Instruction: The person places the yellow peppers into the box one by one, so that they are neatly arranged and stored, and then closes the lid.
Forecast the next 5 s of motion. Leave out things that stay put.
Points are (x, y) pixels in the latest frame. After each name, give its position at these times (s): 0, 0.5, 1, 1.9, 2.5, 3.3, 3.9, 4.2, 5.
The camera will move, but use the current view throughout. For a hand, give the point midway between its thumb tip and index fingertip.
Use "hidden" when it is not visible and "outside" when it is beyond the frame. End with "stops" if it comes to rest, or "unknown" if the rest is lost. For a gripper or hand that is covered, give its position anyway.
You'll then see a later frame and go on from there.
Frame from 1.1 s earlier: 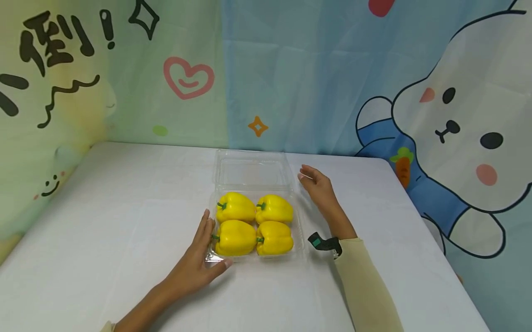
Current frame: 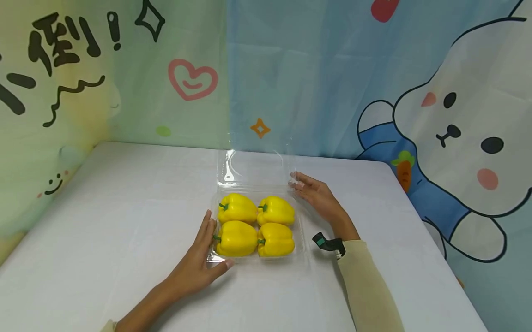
clear plastic clamshell box: (256, 201) (258, 198) (258, 201) (260, 211) (261, 219) stops
right hand: (300, 178) (309, 171) (316, 162) (321, 174) (320, 194) (310, 212) (307, 222) (307, 224) (305, 227)

